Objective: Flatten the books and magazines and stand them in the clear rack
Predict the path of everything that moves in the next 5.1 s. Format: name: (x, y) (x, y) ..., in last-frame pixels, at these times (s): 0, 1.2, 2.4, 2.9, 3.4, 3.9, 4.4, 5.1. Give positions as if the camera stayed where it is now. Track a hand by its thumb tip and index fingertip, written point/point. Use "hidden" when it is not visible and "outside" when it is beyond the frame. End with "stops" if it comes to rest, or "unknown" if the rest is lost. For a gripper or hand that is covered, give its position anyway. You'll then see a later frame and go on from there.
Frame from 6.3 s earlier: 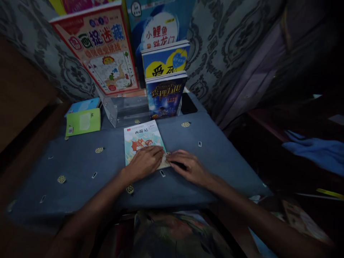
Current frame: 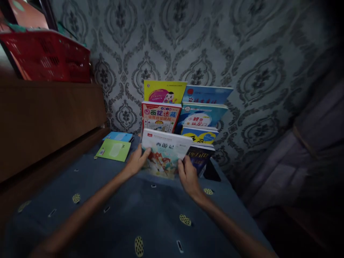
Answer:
white illustrated Journey to the West book: (163, 154) (163, 119) (161, 115) (161, 115) (161, 116) (161, 116) (160, 116) (160, 123)
left hand: (150, 146)/(150, 143) (147, 115)/(147, 112) (149, 107)/(148, 111) (148, 106)/(147, 112) (148, 108)/(147, 113) (148, 108)/(147, 115) (147, 109)/(146, 117) (148, 112)/(145, 100)
right hand: (179, 158)/(177, 158) (178, 124)/(177, 122) unknown

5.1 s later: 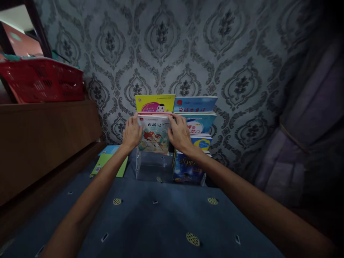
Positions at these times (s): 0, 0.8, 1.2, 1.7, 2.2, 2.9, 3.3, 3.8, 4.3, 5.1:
light green paperback book: (107, 164) (107, 164) (107, 164) (107, 164) (107, 164) (107, 164) (107, 164) (111, 164) (111, 165) (119, 190)
left hand: (141, 126)/(138, 114) (137, 125)/(141, 126) (138, 125)/(140, 123) (142, 129)/(141, 114) (145, 128)/(148, 115) (144, 129)/(145, 114) (136, 133)/(127, 123) (126, 169)/(117, 162) (127, 172)/(124, 163) (118, 186)/(117, 179)
right hand: (169, 128)/(165, 116) (167, 128)/(164, 116) (168, 129)/(165, 117) (167, 132)/(163, 119) (164, 137)/(160, 127) (156, 184)/(150, 181) (160, 203)/(153, 202) (159, 203)/(152, 203) stops

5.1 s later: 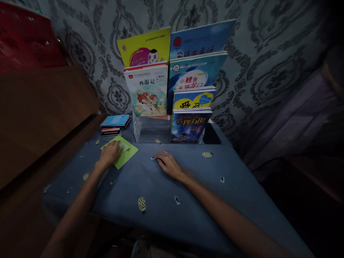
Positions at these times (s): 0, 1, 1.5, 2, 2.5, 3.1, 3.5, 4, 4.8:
light green paperback book: (120, 151) (140, 172) (172, 174) stops
left hand: (120, 149)/(119, 144) (138, 157)/(139, 150) (171, 159)/(171, 151) (165, 156)/(165, 154) (165, 156)/(165, 154) (174, 159)/(178, 154) (179, 158)/(185, 153) (180, 159)/(185, 154) (171, 154)/(177, 151)
right hand: (157, 159)/(152, 160) (166, 156)/(162, 152) (182, 153)/(176, 148) (179, 158)/(172, 156) (186, 153)/(180, 151) (187, 152)/(180, 149) (188, 149)/(182, 143) (188, 150)/(182, 145) (188, 152)/(181, 149)

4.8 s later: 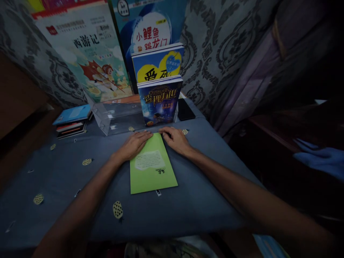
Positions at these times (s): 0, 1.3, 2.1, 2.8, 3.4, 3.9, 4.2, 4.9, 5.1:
light green paperback book: (151, 163) (129, 162) (129, 162) (133, 163) (136, 165) (140, 151) stops
left hand: (146, 140)/(153, 135) (156, 152)/(153, 147) (155, 149)/(150, 150) (140, 140)/(133, 138) (132, 137)/(129, 137) (127, 134)/(129, 135) (133, 137)/(134, 137) (158, 172)/(160, 158) (158, 171)/(158, 161)
right hand: (163, 134)/(157, 132) (160, 134)/(155, 136) (161, 132)/(155, 133) (155, 141)/(148, 140) (153, 146)/(152, 148) (151, 136)/(146, 134) (151, 135)/(146, 132) (153, 139)/(148, 133) (155, 146)/(148, 140)

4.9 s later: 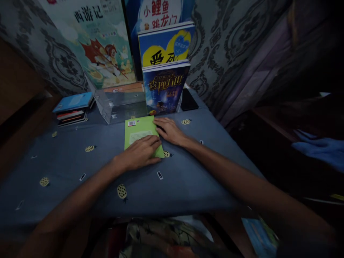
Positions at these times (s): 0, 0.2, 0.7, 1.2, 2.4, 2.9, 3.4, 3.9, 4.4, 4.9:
light green paperback book: (142, 138) (143, 138) (143, 137) (143, 137) (143, 139) (142, 139) (140, 136) (138, 124) (148, 143) (148, 144)
left hand: (161, 158)/(163, 145) (161, 158)/(161, 149) (161, 155)/(161, 150) (162, 157)/(159, 151) (133, 136)/(133, 128) (125, 128)/(121, 122) (130, 130)/(132, 125) (125, 131)/(128, 126) (134, 150)/(145, 137) (139, 138)/(143, 130)
right hand: (156, 128)/(151, 123) (158, 135)/(151, 129) (160, 146)/(153, 135) (160, 156)/(152, 135) (160, 159)/(152, 135) (161, 160)/(152, 136) (158, 158)/(156, 122) (155, 134)/(148, 131) (162, 130)/(149, 128) (162, 127)/(151, 126)

